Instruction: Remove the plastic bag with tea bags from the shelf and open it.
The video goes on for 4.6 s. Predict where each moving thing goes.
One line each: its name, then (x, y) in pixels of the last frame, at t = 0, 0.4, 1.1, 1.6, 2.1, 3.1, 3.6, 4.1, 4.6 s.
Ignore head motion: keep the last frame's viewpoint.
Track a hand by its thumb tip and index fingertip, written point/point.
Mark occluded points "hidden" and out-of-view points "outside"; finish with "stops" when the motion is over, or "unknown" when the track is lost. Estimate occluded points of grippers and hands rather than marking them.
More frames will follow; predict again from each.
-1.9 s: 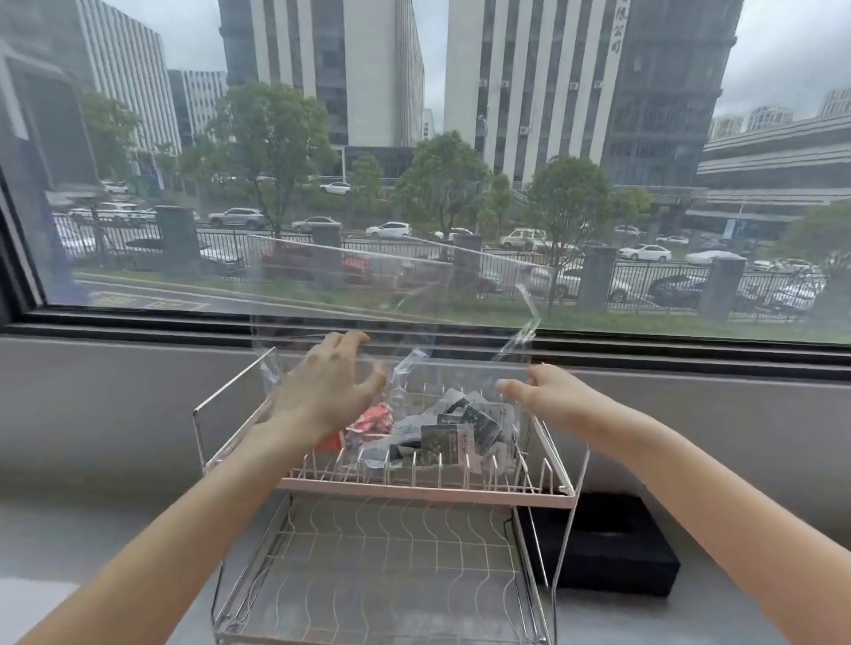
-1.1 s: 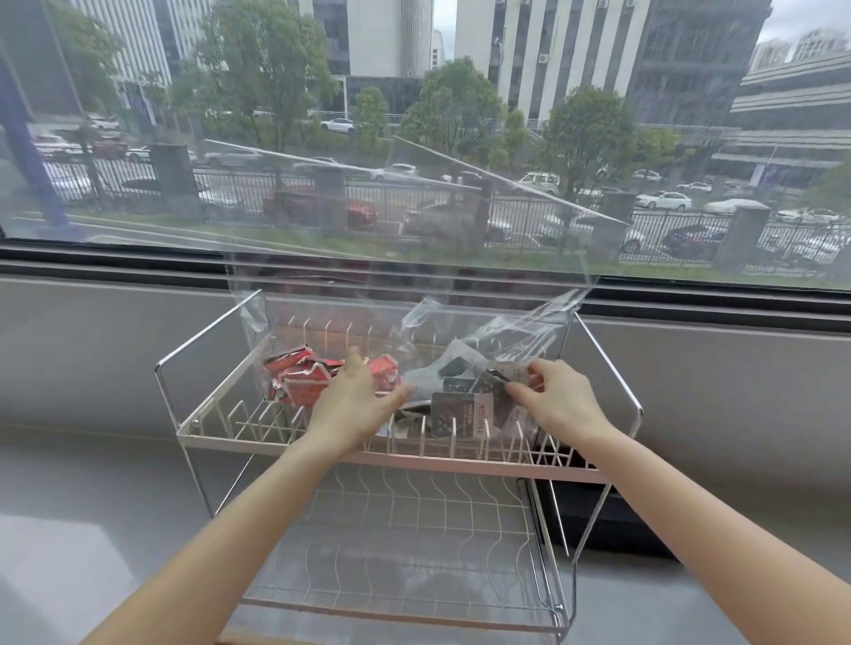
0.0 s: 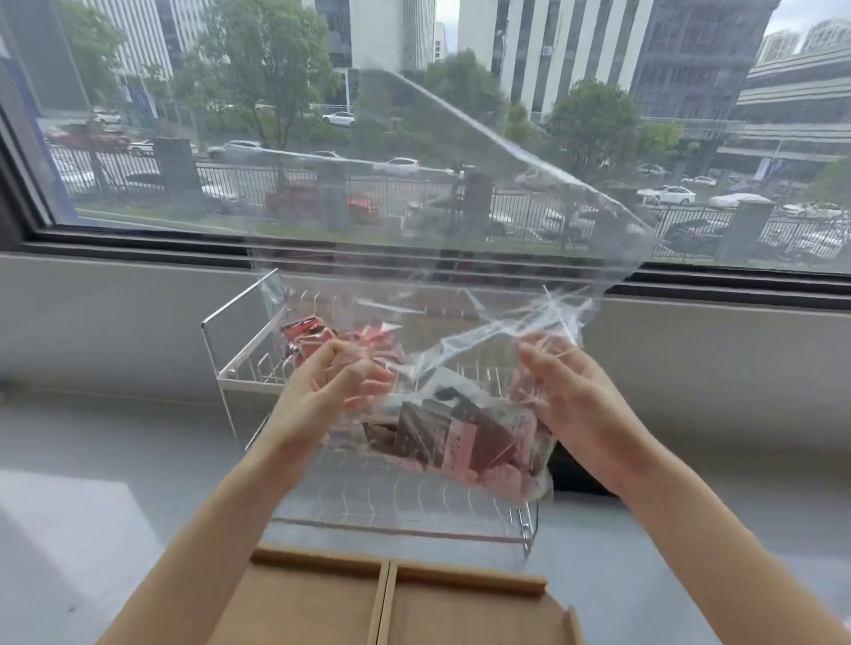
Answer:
clear plastic bag: (472, 313) (450, 547) (447, 613) (446, 631) outside outside outside outside outside
pile of grey-white tea bags: (455, 436) outside outside outside outside outside outside outside outside
left hand: (378, 370)/(374, 377) (372, 598)/(360, 594) (335, 551)/(356, 557) (331, 540)/(355, 544) (389, 574)/(406, 579) (384, 560)/(379, 573) (350, 548)/(351, 570) (334, 545)/(334, 568) (332, 540)/(334, 562)
right hand: (517, 362)/(507, 367) (502, 600)/(507, 593) (555, 580)/(560, 572) (614, 478)/(628, 448) (390, 500)/(386, 524) (428, 497)/(416, 509) (489, 511)/(491, 533) (549, 541)/(573, 592) (568, 518)/(565, 555)

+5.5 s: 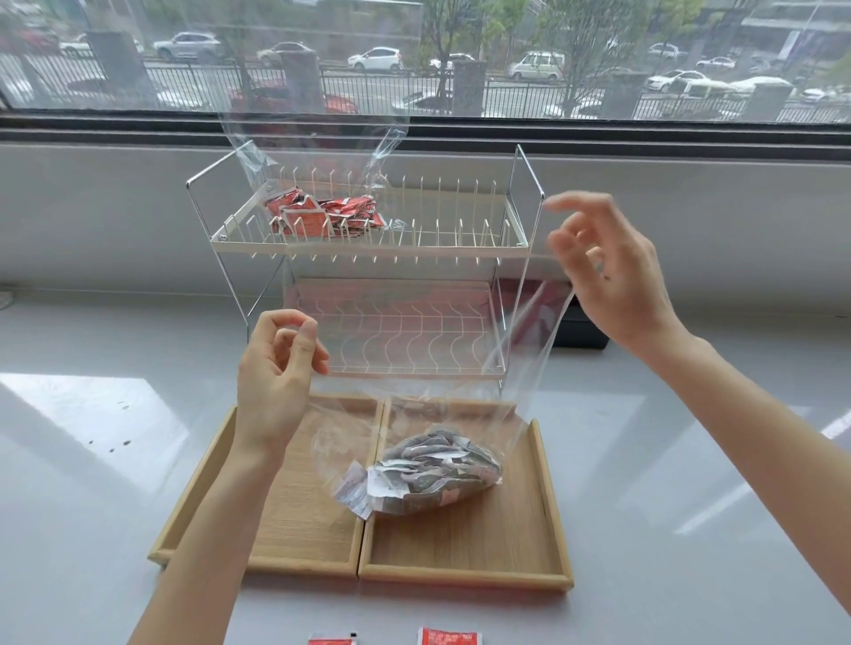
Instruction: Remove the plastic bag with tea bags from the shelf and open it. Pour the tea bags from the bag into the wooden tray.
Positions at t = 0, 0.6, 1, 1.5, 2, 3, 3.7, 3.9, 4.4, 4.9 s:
clear plastic bag: (425, 379) (425, 374) (425, 384) (411, 384) (440, 434) (473, 519) (475, 477) (473, 454) (471, 349) (428, 369)
pile of grey-white tea bags: (425, 473) (422, 475) (431, 466) (428, 468) (456, 506) (475, 549) (458, 467) (451, 468) (472, 518) (472, 518)
left hand: (314, 319)/(317, 327) (353, 369)/(337, 316) (405, 496)/(381, 436) (382, 460)/(381, 455) (400, 489)/(388, 467) (403, 533)/(405, 526) (373, 450)/(383, 458) (370, 422)/(392, 428) (343, 293)/(369, 302) (321, 361)/(325, 322)
right hand: (552, 224)/(542, 202) (467, 431)/(471, 410) (473, 417)/(457, 432) (465, 478)/(461, 438) (505, 511)/(510, 513) (539, 520)/(544, 511) (577, 420)/(561, 403) (587, 373)/(572, 359) (606, 248)/(595, 237) (528, 344)/(524, 310)

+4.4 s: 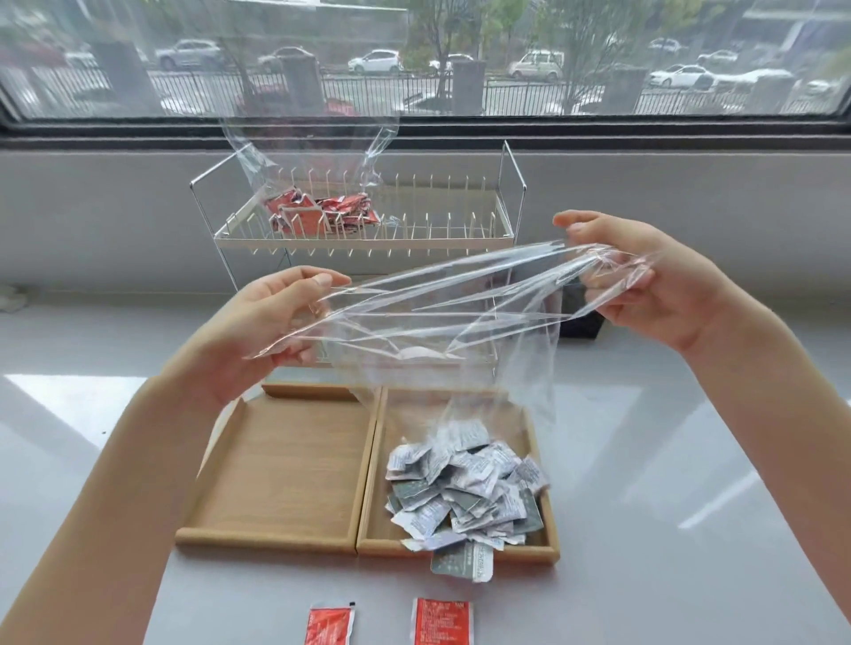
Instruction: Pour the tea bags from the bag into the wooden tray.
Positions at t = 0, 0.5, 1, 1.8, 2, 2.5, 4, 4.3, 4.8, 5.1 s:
clear plastic bag: (449, 326) (417, 349) (413, 442) (400, 457) (399, 456) (388, 453) (562, 390) (591, 404) (595, 423) (592, 425)
left hand: (333, 278)/(357, 285) (315, 343)/(320, 308) (346, 492)/(326, 466) (312, 424)/(316, 438) (304, 412)/(309, 425) (290, 406)/(294, 418) (473, 341)/(472, 333) (517, 350)/(513, 336) (540, 359)/(532, 344) (541, 356)/(533, 342)
right hand: (570, 232)/(558, 220) (505, 322)/(500, 291) (484, 479)/(488, 435) (487, 386)/(478, 396) (483, 374)/(477, 386) (472, 391)/(471, 398) (657, 309)/(657, 300) (661, 323)/(662, 318) (664, 355)/(661, 350) (664, 355)/(663, 349)

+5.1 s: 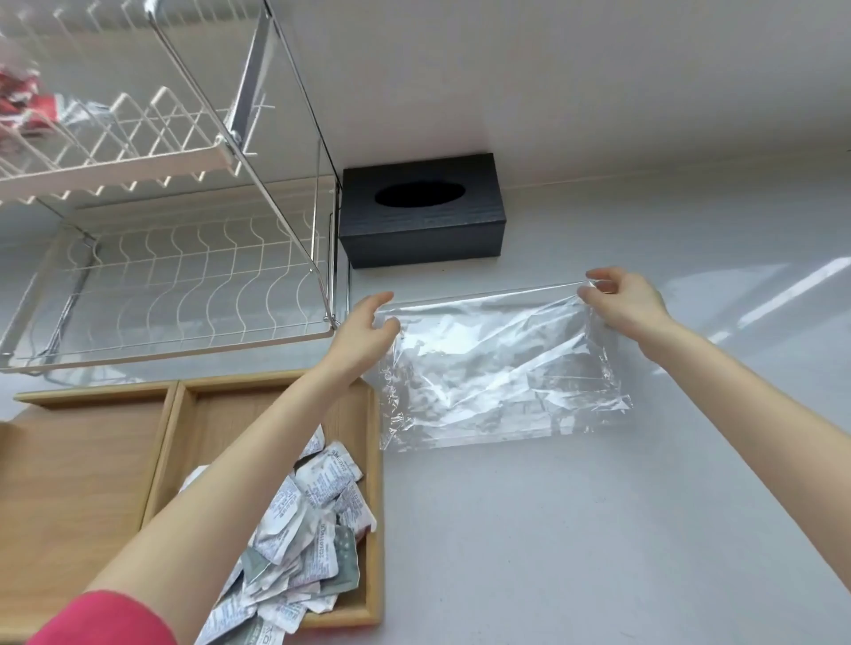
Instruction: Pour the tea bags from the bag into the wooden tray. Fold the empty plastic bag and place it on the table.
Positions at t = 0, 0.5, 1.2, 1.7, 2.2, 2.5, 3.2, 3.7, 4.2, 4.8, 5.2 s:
clear plastic bag: (29, 80) (29, 80) (29, 80) (29, 80) outside outside outside (9, 219) (151, 371) (153, 378) (141, 392)
pile of red tea bags: (24, 106) (24, 106) (24, 106) (24, 106) (32, 121) (73, 131) outside (95, 413) (154, 471) (126, 487) (131, 486)
left hand: (392, 317)/(391, 288) (322, 354)/(329, 319) outside outside outside outside unknown
right hand: (581, 285)/(586, 270) (505, 314)/(508, 276) (153, 371)/(152, 285) outside outside outside unknown

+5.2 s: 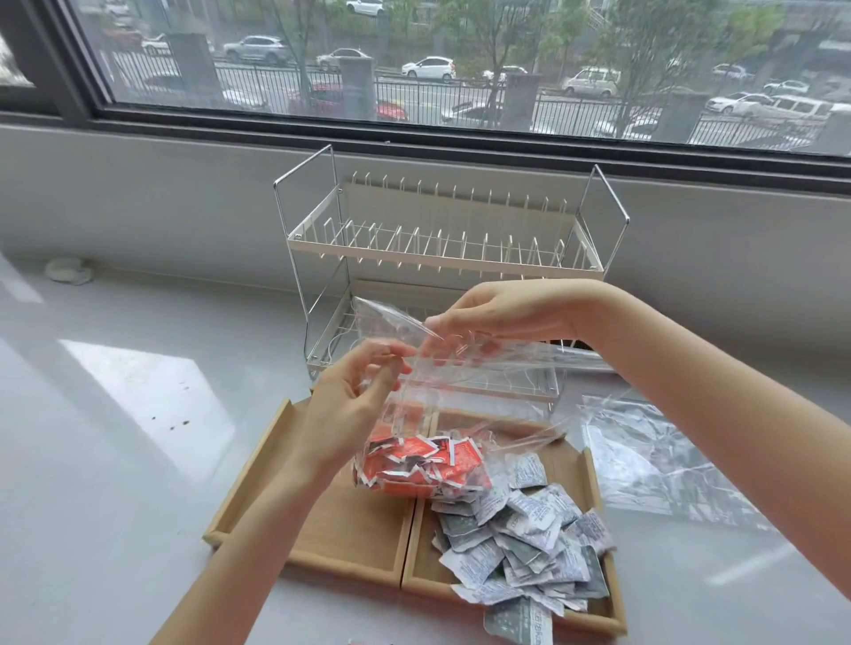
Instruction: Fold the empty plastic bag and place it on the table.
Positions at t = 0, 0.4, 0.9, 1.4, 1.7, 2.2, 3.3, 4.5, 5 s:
clear plastic bag: (445, 399) (443, 403) (451, 385) (445, 384) (449, 378) (438, 366) (398, 336) (316, 495) (328, 442)
pile of red tea bags: (423, 465) (422, 465) (419, 465) (418, 466) (417, 465) (421, 468) (415, 465) (335, 493) (363, 454)
left hand: (404, 358)/(422, 354) (399, 355)/(411, 358) (386, 358)/(406, 348) (372, 358)/(393, 349) (368, 358)/(388, 350) (355, 348)/(366, 342) (362, 447)/(366, 445) (232, 482)/(243, 507) (178, 420)/(209, 414)
right hand: (421, 329)/(419, 362) (426, 341)/(415, 341) (442, 270)/(421, 265) (497, 301)/(494, 310) (506, 260)/(494, 284) (580, 229)/(557, 236) (472, 409)/(466, 418) (420, 469)/(410, 471) (444, 371)/(425, 365)

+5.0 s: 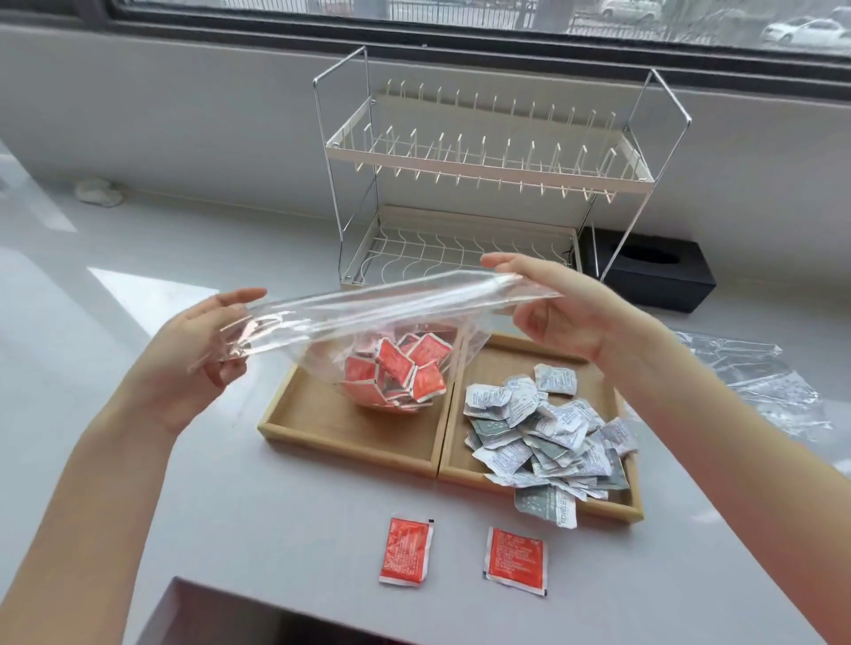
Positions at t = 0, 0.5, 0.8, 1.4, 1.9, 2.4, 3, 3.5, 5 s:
clear plastic bag: (386, 326) (428, 247) (431, 299) (441, 385) (444, 392) (453, 370) (487, 390) (636, 336) (717, 380)
pile of red tea bags: (396, 368) (392, 387) stops
left hand: (245, 302)/(277, 292) (256, 225)/(298, 210) (322, 343)/(331, 293) (360, 375)/(368, 400) (354, 375)/(372, 364) (355, 375)/(363, 363) (365, 345)/(382, 331) (500, 275)/(521, 286) (645, 340)/(626, 313)
right hand: (494, 267)/(478, 258) (549, 180)/(531, 162) (548, 323)/(538, 285) (543, 383)/(542, 400) (551, 381)/(543, 376) (540, 373)/(534, 343) (590, 336)/(586, 315) (764, 287)/(778, 280) (754, 345)/(761, 322)

